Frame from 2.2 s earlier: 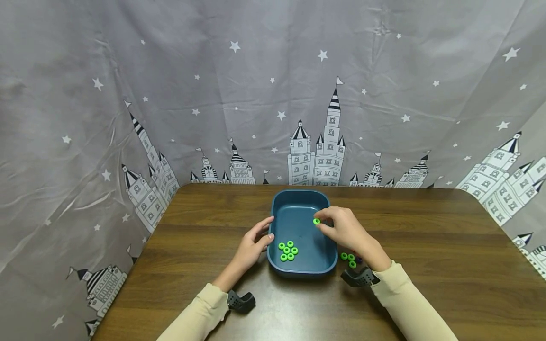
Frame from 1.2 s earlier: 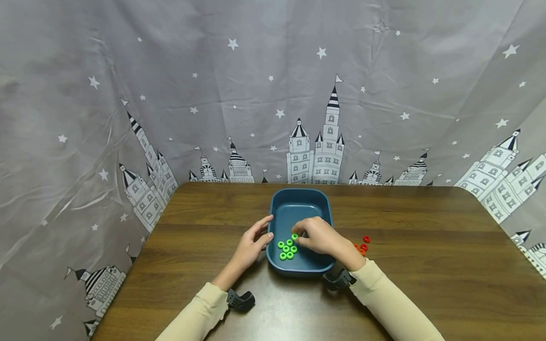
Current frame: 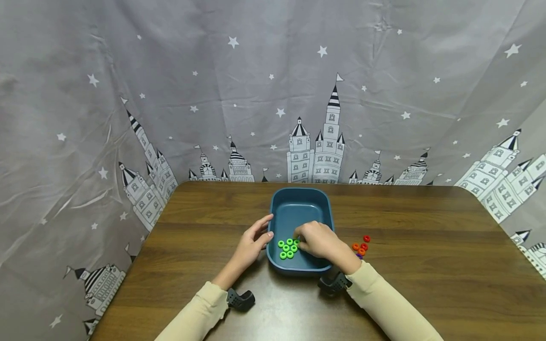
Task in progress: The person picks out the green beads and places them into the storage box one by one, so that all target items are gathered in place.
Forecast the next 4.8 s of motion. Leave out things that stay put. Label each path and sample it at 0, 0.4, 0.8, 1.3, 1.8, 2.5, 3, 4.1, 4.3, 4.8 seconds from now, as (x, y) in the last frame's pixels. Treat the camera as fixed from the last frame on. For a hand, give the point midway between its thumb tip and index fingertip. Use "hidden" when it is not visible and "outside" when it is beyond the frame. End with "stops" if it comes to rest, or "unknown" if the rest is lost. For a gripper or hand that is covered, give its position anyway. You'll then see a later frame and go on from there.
green ring bead: (350, 255) (350, 255) (350, 255) (350, 255) (350, 255) (350, 255) (350, 256) (349, 248) (351, 243) (346, 228)
right hand: (287, 242) (287, 243) (287, 239) (299, 224) (328, 227) (341, 251) (339, 255) (340, 248) (340, 243) (336, 229)

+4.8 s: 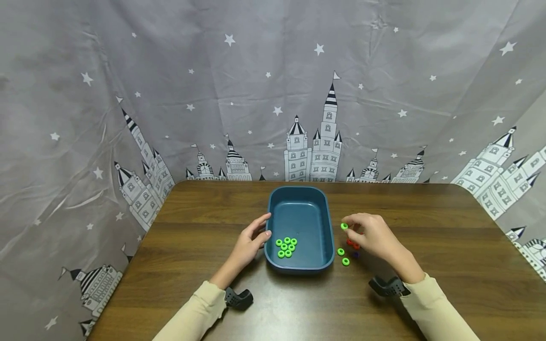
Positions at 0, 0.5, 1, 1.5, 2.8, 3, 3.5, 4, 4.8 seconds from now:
green ring bead: (344, 226) (324, 222) (309, 222) (300, 225) (296, 236) stops
right hand: (334, 227) (314, 222) (298, 223) (288, 225) (286, 236) (286, 237) (287, 236) (287, 233) (297, 216)

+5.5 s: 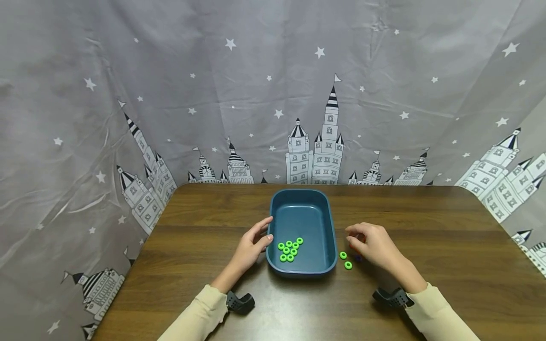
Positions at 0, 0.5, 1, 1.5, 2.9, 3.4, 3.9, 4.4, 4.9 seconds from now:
green ring bead: (343, 255) (343, 255) (343, 255) (343, 255) (345, 245) (339, 228) (309, 227) (298, 232) (297, 236)
right hand: (336, 234) (334, 244) (334, 251) (333, 253) (333, 245) (328, 228) (298, 229) (287, 232) (285, 237)

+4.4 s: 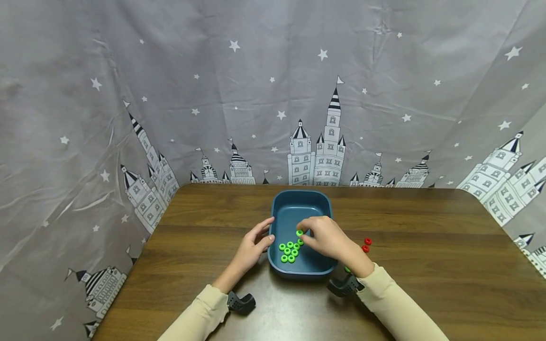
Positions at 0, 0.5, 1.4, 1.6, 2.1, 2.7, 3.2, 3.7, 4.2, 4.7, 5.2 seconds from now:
right hand: (288, 233) (286, 238) (296, 239) (299, 240) (299, 243) (297, 242) (295, 241) (295, 231) (322, 226) (335, 245) (338, 259)

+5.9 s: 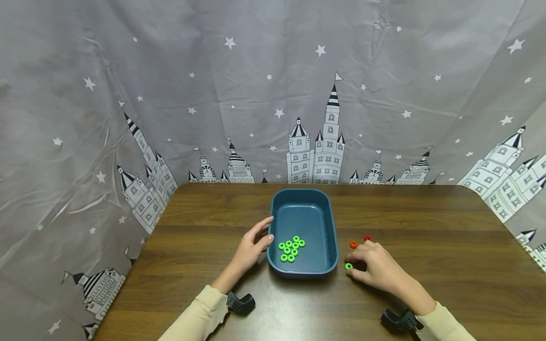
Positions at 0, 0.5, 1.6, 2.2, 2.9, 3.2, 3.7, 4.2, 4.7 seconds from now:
green ring bead: (348, 266) (348, 266) (348, 255) (339, 230) (306, 227) (303, 229) (301, 230) (302, 235) (301, 235)
right hand: (336, 265) (336, 266) (335, 255) (326, 230) (294, 228) (291, 229) (288, 231) (291, 233) (293, 233)

